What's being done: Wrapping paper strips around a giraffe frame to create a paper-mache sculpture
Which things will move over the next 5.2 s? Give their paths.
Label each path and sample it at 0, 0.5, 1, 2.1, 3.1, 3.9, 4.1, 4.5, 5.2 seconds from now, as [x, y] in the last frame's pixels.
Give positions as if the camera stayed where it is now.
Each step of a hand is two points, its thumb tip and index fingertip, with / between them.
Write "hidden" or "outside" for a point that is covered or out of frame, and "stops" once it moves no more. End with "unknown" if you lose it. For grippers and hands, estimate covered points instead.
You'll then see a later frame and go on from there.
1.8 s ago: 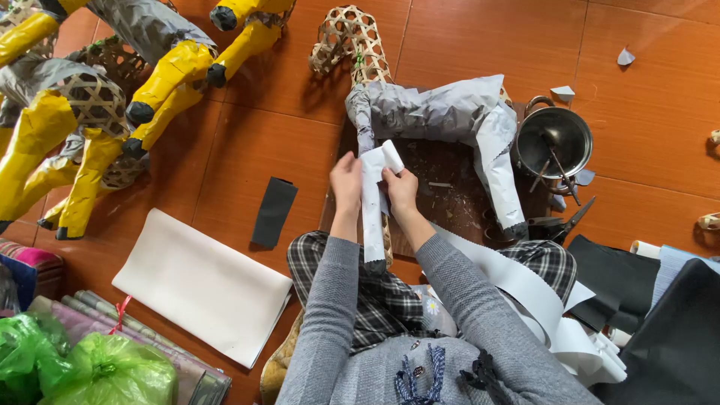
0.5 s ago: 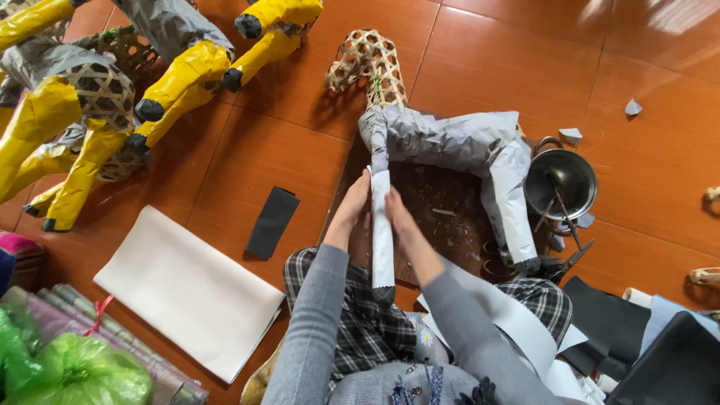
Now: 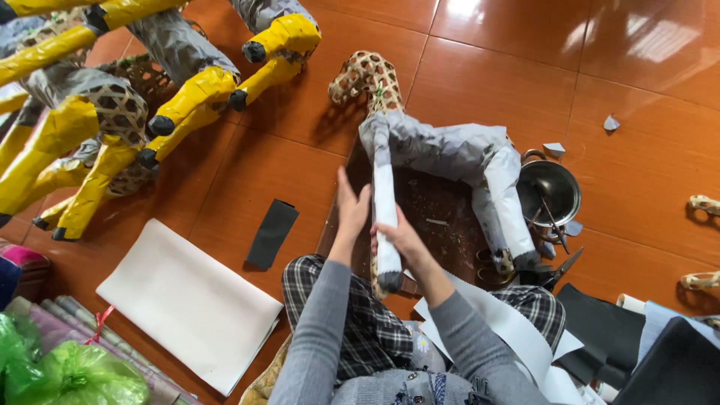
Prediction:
paper-covered bamboo giraffe frame: [441, 150] [366, 102] [367, 127] [364, 130] stops
white paper strip: [385, 191] [444, 181] hidden hidden hidden hidden hidden hidden hidden
small folded black paper: [271, 234] [271, 234] [271, 234] [268, 244] [395, 292] [391, 274] [384, 257] [386, 251] [406, 264]
left hand: [367, 186]/[339, 166] [330, 261]/[355, 250] [421, 213]/[412, 190] [255, 267]/[258, 264] [375, 285]/[379, 280] [373, 261]/[387, 264] [370, 260]/[387, 259] [403, 254]/[388, 246] [416, 247]/[393, 221]
right hand: [372, 227]/[383, 199] [446, 231]/[438, 211] [430, 286]/[425, 278] [366, 299]/[365, 301] [419, 289]/[419, 284] [414, 310]/[415, 271] [406, 263]/[410, 264] [404, 246]/[410, 243] [420, 235]/[414, 235]

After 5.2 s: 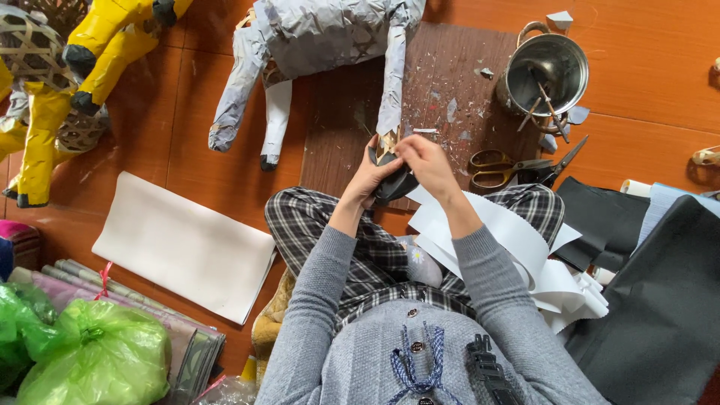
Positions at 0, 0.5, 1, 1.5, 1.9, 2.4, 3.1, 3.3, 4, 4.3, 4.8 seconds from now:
small folded black paper: [394, 180] [396, 185] [387, 185] [386, 186] [384, 190] [378, 201] [376, 201] [378, 199] [388, 198] stops
long white paper strip with serrated edge: [501, 228] [501, 228] [501, 228] [501, 228] [500, 221] [538, 110] [517, 112] [509, 122] [499, 185] [489, 176] [470, 168]
left hand: [401, 160]/[375, 136] [401, 162]/[391, 153] [406, 167]/[401, 169] [406, 169]/[391, 162] [402, 169]/[385, 147] [396, 177]/[384, 172] [391, 176]/[384, 178] [392, 169]/[385, 171] [341, 173]/[364, 177] [385, 173]/[376, 174] [369, 171]/[371, 176]
right hand: [402, 145]/[396, 146] [400, 187]/[409, 177] [400, 176]/[407, 165] [421, 164]/[419, 154] [435, 176]/[434, 162] [560, 54]/[562, 56] [517, 75]/[514, 56] [507, 91]/[507, 70] [394, 185]/[382, 174] [385, 199]/[383, 175] [411, 184]/[418, 192]

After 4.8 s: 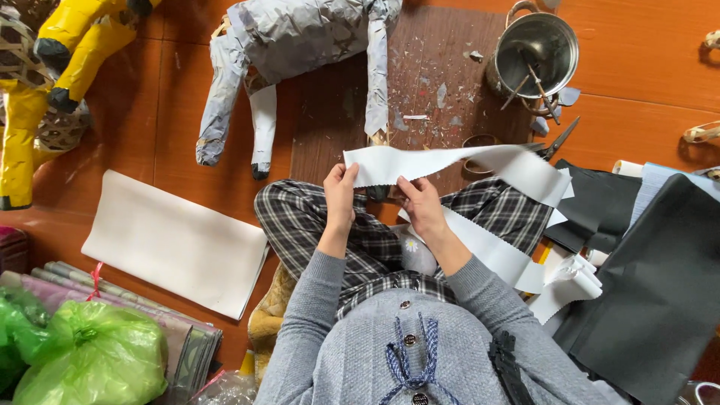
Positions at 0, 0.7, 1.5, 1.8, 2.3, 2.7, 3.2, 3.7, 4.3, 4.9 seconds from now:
paper-covered bamboo giraffe frame: [308, 37] [308, 37] [312, 35] [311, 35] [311, 37] [310, 38] [306, 39] [305, 34] [306, 38] [309, 57]
small folded black paper: [378, 192] [378, 192] [382, 196] [384, 198] [383, 198] [384, 198] [375, 199] [375, 198] [377, 202] [384, 216]
long white paper strip with serrated edge: [456, 158] [462, 154] [474, 147] [473, 139] [454, 139] [447, 142] [326, 112] [421, 129] [407, 102] [361, 127]
left hand: [354, 164]/[356, 169] [358, 169]/[361, 163] [392, 175]/[377, 163] [397, 175]/[381, 149] [355, 165]/[308, 142] [366, 188]/[374, 190] [347, 120]/[336, 127] [388, 149]/[355, 135] [387, 167]/[369, 143] [367, 162]/[329, 137]
right hand: [397, 176]/[405, 184] [393, 177]/[401, 186] [374, 161]/[387, 151] [364, 160]/[371, 155] [363, 161]/[371, 155] [365, 164]/[373, 156] [361, 165]/[394, 127] [393, 150]/[400, 169] [357, 142]/[382, 126] [362, 157]/[366, 147]

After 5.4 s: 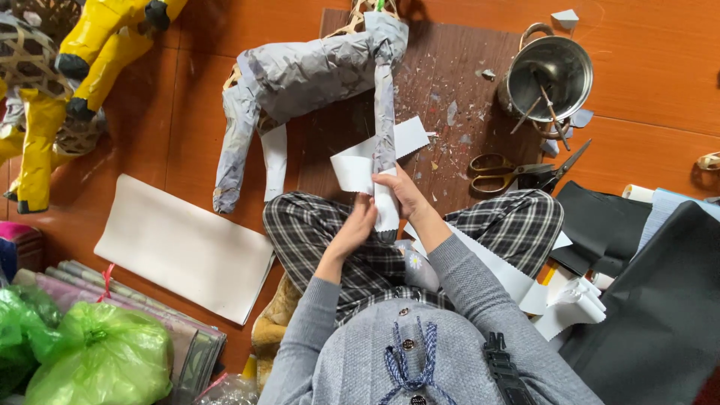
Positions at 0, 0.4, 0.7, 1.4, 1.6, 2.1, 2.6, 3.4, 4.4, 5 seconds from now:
small folded black paper: [387, 236] [380, 236] [380, 232] [383, 236] [385, 237] [381, 239] [379, 241] [381, 244] [375, 244] [380, 249]
long white paper strip with serrated edge: [358, 166] [363, 97] [443, 131] [383, 171] [378, 169] [416, 91] [409, 131] [350, 124] [385, 131] [376, 149]
left hand: [378, 197]/[371, 186] [407, 129]/[416, 128] [392, 162]/[364, 149] [401, 185]/[368, 146] [401, 187]/[363, 150] [423, 134]/[416, 89] [399, 153]/[370, 133] [346, 121]/[307, 88] [393, 141]/[375, 133] [364, 120]/[371, 130]
right hand: [369, 177]/[373, 160] [373, 173]/[395, 148] [399, 158]/[397, 165] [368, 148]/[372, 148] [374, 150]/[375, 154] [380, 163]/[394, 149] [393, 151]/[395, 169] [363, 128]/[373, 122] [413, 130]/[422, 113] [361, 122]/[375, 101]

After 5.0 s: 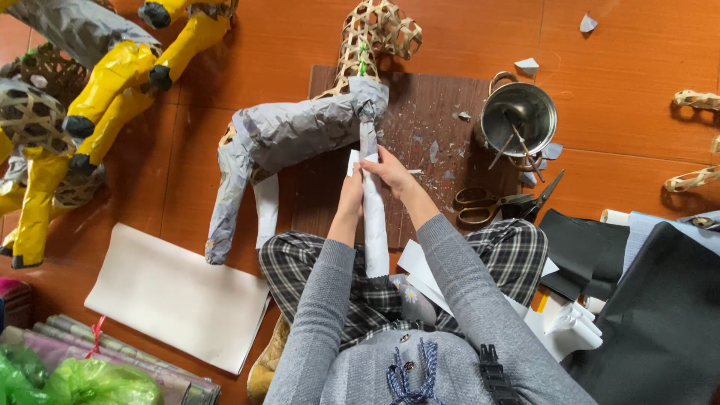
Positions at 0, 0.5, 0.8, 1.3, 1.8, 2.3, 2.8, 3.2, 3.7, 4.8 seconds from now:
paper-covered bamboo giraffe frame: [302, 130] [305, 135] [305, 131] [304, 130] [307, 130] [306, 126] [305, 127] [306, 131] [305, 127] [389, 88]
small folded black paper: [378, 281] [382, 287] [379, 286] [380, 284] [383, 284] [378, 279] [376, 283] [378, 286] [376, 283] [522, 197]
long white paper strip with serrated edge: [369, 186] [376, 194] [375, 193] [374, 194] [377, 195] [377, 207] [372, 197] [376, 200] [377, 197] [499, 147]
wooden glue stick: [501, 151] [501, 151] [498, 154] [404, 204] [373, 181] [521, 149] [514, 152] stops
left hand: [356, 160]/[363, 168] [363, 166]/[364, 162] [362, 164]/[363, 154] [338, 159]/[359, 153] [339, 162]/[363, 152] [379, 176]/[368, 149] [363, 147]/[364, 146] [392, 172]/[360, 144] [211, 236]/[200, 237] [360, 249]/[356, 235]
right hand: [354, 162]/[366, 142] [497, 161]/[489, 141] [508, 171]/[503, 162] [434, 233]/[418, 212] [398, 223]/[392, 201] [523, 180]/[525, 175] [372, 236]/[373, 214] [362, 245]/[376, 220] [366, 273]/[382, 241] [585, 269]/[591, 272]

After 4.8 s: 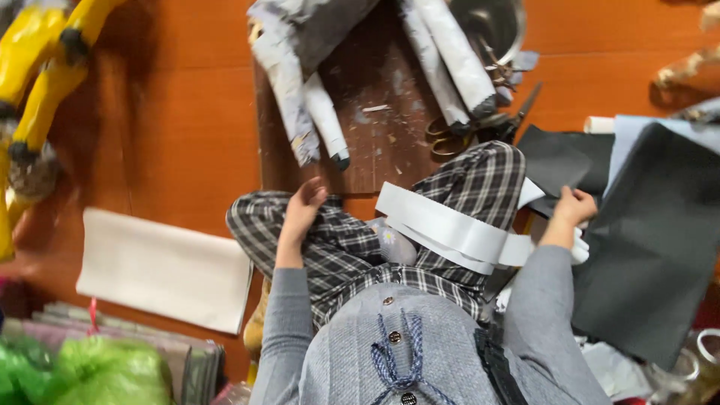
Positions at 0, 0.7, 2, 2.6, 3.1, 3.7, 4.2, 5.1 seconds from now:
square black paper sheet: [566, 163] [421, 205] [541, 165] [559, 151] [549, 149] stops
creased black paper sheet: hidden [581, 185] [581, 185] [581, 185] [538, 186] [472, 220] [463, 224] hidden
pale blue printed paper sheet: [630, 133] [630, 133] [630, 133] [630, 133] [630, 133] [653, 126] [648, 128] [432, 199]
left hand: [325, 193]/[320, 180] [396, 210]/[400, 198] [435, 239]/[446, 212] [448, 230]/[453, 214] [463, 225]/[461, 191] [461, 225]/[456, 208] [421, 214]/[418, 204] [413, 175]/[423, 180]
right hand: [566, 184]/[573, 186] [447, 213]/[456, 191] [581, 200]/[582, 203] [593, 179]/[585, 191] [504, 204]/[501, 212] [618, 129]/[613, 136] [625, 130]/[614, 127] [464, 306]/[474, 310]

